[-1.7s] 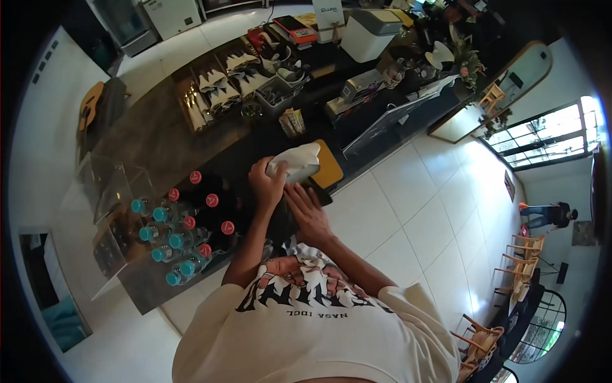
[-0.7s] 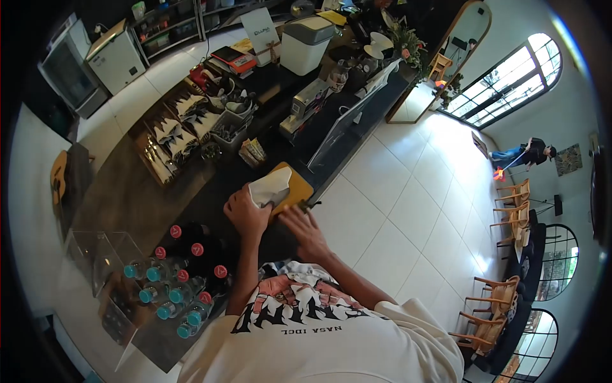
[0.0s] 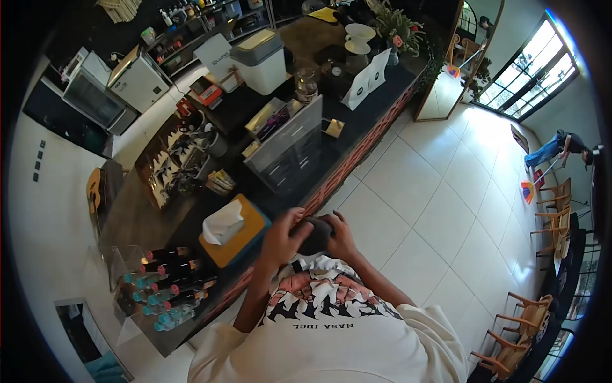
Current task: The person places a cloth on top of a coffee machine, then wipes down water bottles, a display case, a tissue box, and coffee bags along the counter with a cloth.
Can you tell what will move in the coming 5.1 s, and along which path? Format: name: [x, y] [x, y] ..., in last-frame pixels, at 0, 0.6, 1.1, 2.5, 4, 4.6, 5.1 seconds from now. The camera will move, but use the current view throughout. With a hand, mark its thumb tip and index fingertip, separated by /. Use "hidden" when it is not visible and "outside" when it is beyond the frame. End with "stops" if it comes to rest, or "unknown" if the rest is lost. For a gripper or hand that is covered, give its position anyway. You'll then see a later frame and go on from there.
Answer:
olive green and gray cloth: [315, 236] [357, 200] [409, 140] [417, 87] [411, 96] [420, 86] [417, 82]
white coffee bag with round black logo: [358, 90] [358, 90] [358, 90] [394, 84] [387, 84] [407, 87] [402, 85]
left hand: [303, 223]/[298, 213] [348, 188]/[348, 182] [377, 132]/[371, 124] [384, 66]/[378, 67] [384, 75]/[377, 76] [411, 78]/[406, 80] [412, 82]/[408, 82]
right hand: [322, 231]/[318, 218] [369, 210]/[365, 197] [426, 143]/[423, 131] [421, 85]/[408, 80] [424, 98]/[407, 100] [430, 105]/[417, 89] [427, 99]/[412, 88]

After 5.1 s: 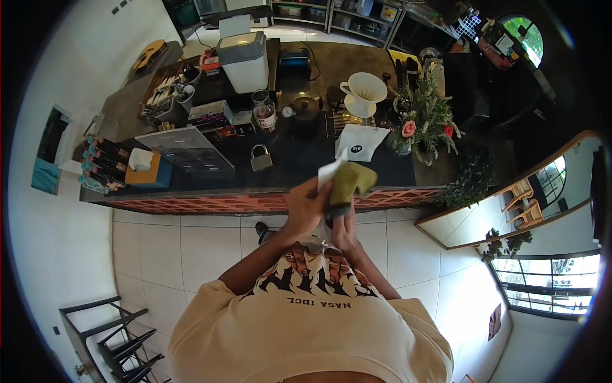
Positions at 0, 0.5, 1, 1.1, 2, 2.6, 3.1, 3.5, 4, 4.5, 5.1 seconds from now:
olive green and gray cloth: [349, 187] [359, 202] [342, 207] [338, 208] [335, 190] [327, 184] [326, 180] [333, 185] [332, 207] [324, 204] [311, 184]
white coffee bag with round black logo: [330, 175] [315, 186] [322, 195] [318, 193] [317, 166] [311, 158] [310, 155] [311, 148] stops
left hand: [329, 181]/[332, 178] [304, 168]/[308, 165] [323, 191]/[324, 185] [320, 189]/[320, 183] [319, 167]/[317, 165] [310, 160]/[299, 141] [305, 160]/[291, 143] [301, 165]/[286, 150] [330, 205]/[332, 195] [324, 194]/[318, 193] [309, 179]/[311, 173]
right hand: [335, 213]/[333, 188] [378, 195]/[370, 184] [344, 200]/[341, 191] [342, 199]/[338, 191] [337, 178]/[335, 171] [328, 171]/[332, 157] [327, 166]/[332, 150] [336, 171]/[341, 157] [339, 193]/[337, 186] [345, 188]/[345, 184] [329, 183]/[329, 175]

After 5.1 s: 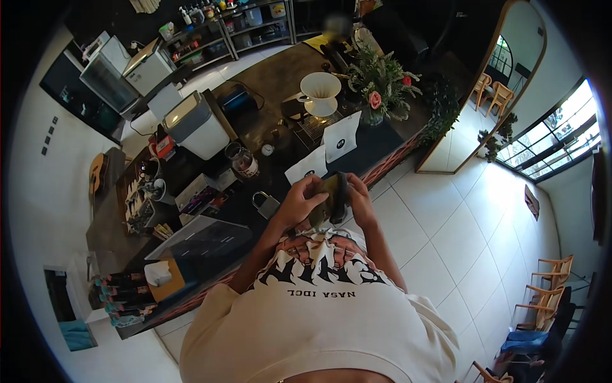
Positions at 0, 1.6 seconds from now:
olive green and gray cloth: [330, 198] [389, 187]
left hand: [327, 195]/[324, 190] [379, 123]/[370, 111]
right hand: [342, 188]/[338, 181] [401, 189]/[384, 178]

